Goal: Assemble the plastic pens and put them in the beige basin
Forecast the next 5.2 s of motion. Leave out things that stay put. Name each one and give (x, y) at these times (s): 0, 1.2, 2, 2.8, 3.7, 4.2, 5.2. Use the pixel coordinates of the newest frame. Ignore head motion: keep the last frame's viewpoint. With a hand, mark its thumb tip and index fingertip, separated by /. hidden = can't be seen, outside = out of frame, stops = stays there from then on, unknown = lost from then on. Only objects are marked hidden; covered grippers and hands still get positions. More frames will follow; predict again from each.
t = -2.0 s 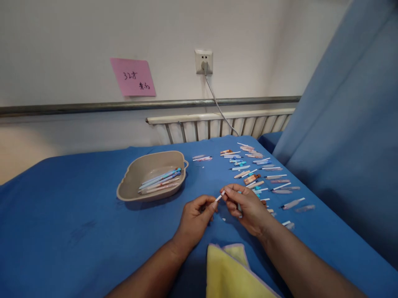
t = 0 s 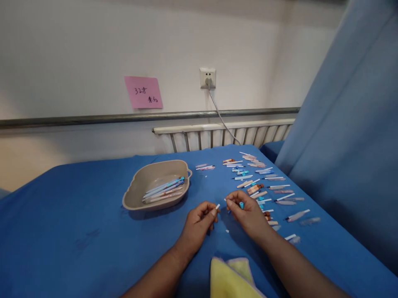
light blue pen with teal top: (241, 205) (239, 208) (239, 208) (238, 209) (231, 216) (244, 209) (225, 217)
pen front section with white refill: (217, 207) (220, 209) (221, 210) (221, 210) (214, 207) (229, 220) hidden
left hand: (219, 210)/(219, 216) (220, 214)/(219, 221) (219, 213)/(218, 221) (220, 214)/(220, 220) (216, 210)/(216, 216) (230, 223)/(230, 231) (228, 227)/(232, 220)
right hand: (226, 199)/(227, 202) (228, 204)/(223, 208) (225, 203)/(228, 214) (226, 203)/(227, 211) (222, 215)/(221, 220) (241, 188)/(238, 193) (234, 197)/(227, 206)

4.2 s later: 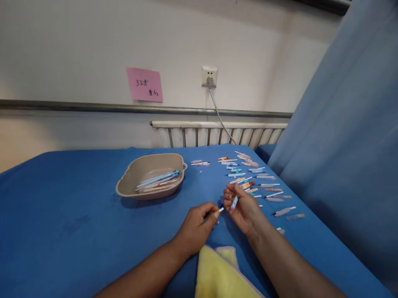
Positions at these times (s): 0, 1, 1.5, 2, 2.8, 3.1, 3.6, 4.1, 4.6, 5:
light blue pen with teal top: (234, 202) (216, 207) (215, 207) (215, 207) (209, 203) (211, 206) (213, 205) (215, 203) (213, 203) (214, 200)
left hand: (220, 213)/(220, 221) (218, 217)/(222, 211) (215, 215)/(215, 204) (217, 209)/(217, 211) (202, 195)/(213, 196) (203, 195)/(216, 196) (200, 186)/(212, 194) (212, 199)/(217, 213) (211, 199)/(215, 218) (208, 195)/(212, 214)
right hand: (233, 183)/(230, 187) (226, 189)/(219, 198) (216, 200)/(218, 207) (214, 201)/(214, 202) (211, 206)/(210, 206) (210, 208)/(207, 205) (217, 195)/(220, 196) (221, 192)/(221, 193) (219, 194)/(216, 197) (221, 192)/(220, 194)

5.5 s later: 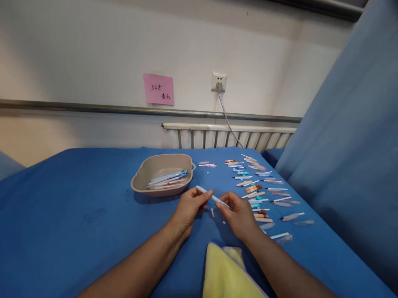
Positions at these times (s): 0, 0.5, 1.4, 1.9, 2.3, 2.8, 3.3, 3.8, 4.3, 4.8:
light blue pen with teal top: (213, 198) (210, 195) (212, 198) (212, 197) (213, 201) (218, 198) (225, 201) (224, 200) (225, 203) (227, 204)
left hand: (213, 192)/(208, 198) (209, 189)/(208, 192) (214, 192)/(210, 190) (215, 193)/(209, 188) (214, 194)/(211, 194) (214, 195)/(210, 192) (222, 209)/(222, 206) (222, 206)/(220, 211) (225, 210)/(222, 215) (226, 211)/(223, 216)
right hand: (216, 203)/(219, 206) (216, 201)/(217, 204) (217, 198)/(218, 209) (217, 200)/(219, 208) (215, 203)/(215, 211) (234, 186)/(226, 196) (238, 182)/(228, 193) (234, 187)/(229, 193) (232, 189)/(232, 195) (236, 185)/(232, 197)

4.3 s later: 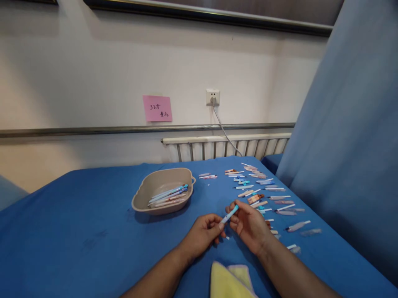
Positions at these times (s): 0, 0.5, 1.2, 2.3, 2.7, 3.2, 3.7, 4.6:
light blue pen with teal top: (228, 217) (230, 218) (229, 219) (228, 222) (228, 222) (225, 216) (225, 215) (172, 184)
left hand: (228, 225)/(226, 230) (229, 226)/(227, 232) (230, 227)/(228, 232) (230, 228)/(229, 235) (230, 228)/(229, 235) (229, 225)/(228, 233) (226, 221)/(225, 226) (170, 186)/(168, 185)
right hand: (234, 201)/(234, 208) (237, 197)/(235, 210) (235, 198)/(234, 214) (231, 202)/(230, 215) (230, 202)/(230, 215) (236, 199)/(231, 202) (233, 200)/(232, 206) (237, 196)/(235, 200)

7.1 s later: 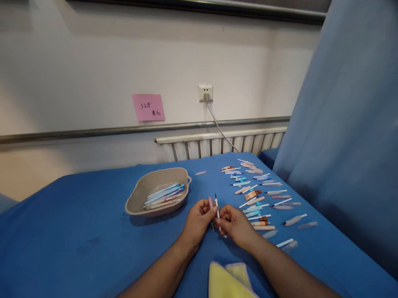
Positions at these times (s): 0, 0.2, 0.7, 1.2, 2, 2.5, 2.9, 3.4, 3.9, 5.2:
white pen refill with dark tip: (218, 211) (226, 205) (230, 206) (226, 211) (219, 208) stops
pink patterned pen barrel: (210, 204) (204, 199) (202, 207) (206, 215) (196, 203) (196, 202) (196, 202) (197, 203) (199, 204) (199, 206)
left hand: (219, 206)/(215, 208) (210, 198)/(209, 201) (209, 209)/(208, 212) (214, 226)/(211, 225) (208, 200)/(205, 203) (209, 201)/(207, 201) (209, 202)/(207, 202) (210, 202)/(207, 202) (214, 203)/(209, 200) (214, 206)/(210, 202)
right hand: (214, 219)/(220, 219) (222, 211)/(226, 211) (224, 204)/(227, 211) (220, 211)/(222, 215) (223, 212)/(220, 220) (226, 211)/(221, 216) (226, 211)/(222, 217) (226, 212)/(223, 219) (223, 214)/(218, 213) (225, 217)/(214, 206)

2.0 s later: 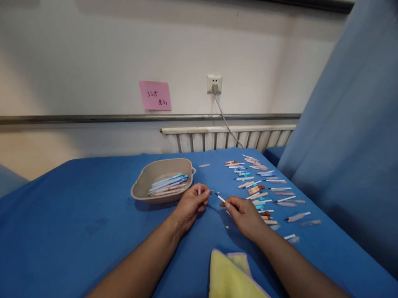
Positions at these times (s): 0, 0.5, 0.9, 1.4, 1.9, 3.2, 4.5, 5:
white pen refill with dark tip: (222, 199) (222, 198) (223, 198) (223, 199) (221, 200) (221, 200) (236, 184) (233, 187)
pink patterned pen barrel: (200, 192) (200, 192) (200, 192) (200, 193) (202, 193) (202, 195) (210, 213) (210, 213)
left hand: (212, 190)/(208, 193) (212, 192)/(210, 192) (213, 192)/(210, 192) (213, 192)/(211, 192) (217, 193)/(212, 191) (218, 197)/(213, 193) unknown
right hand: (226, 203)/(223, 210) (229, 202)/(223, 207) (229, 202)/(224, 208) (229, 203)/(226, 210) (225, 205)/(220, 204) (227, 208)/(217, 197) (238, 186)/(232, 181) unknown

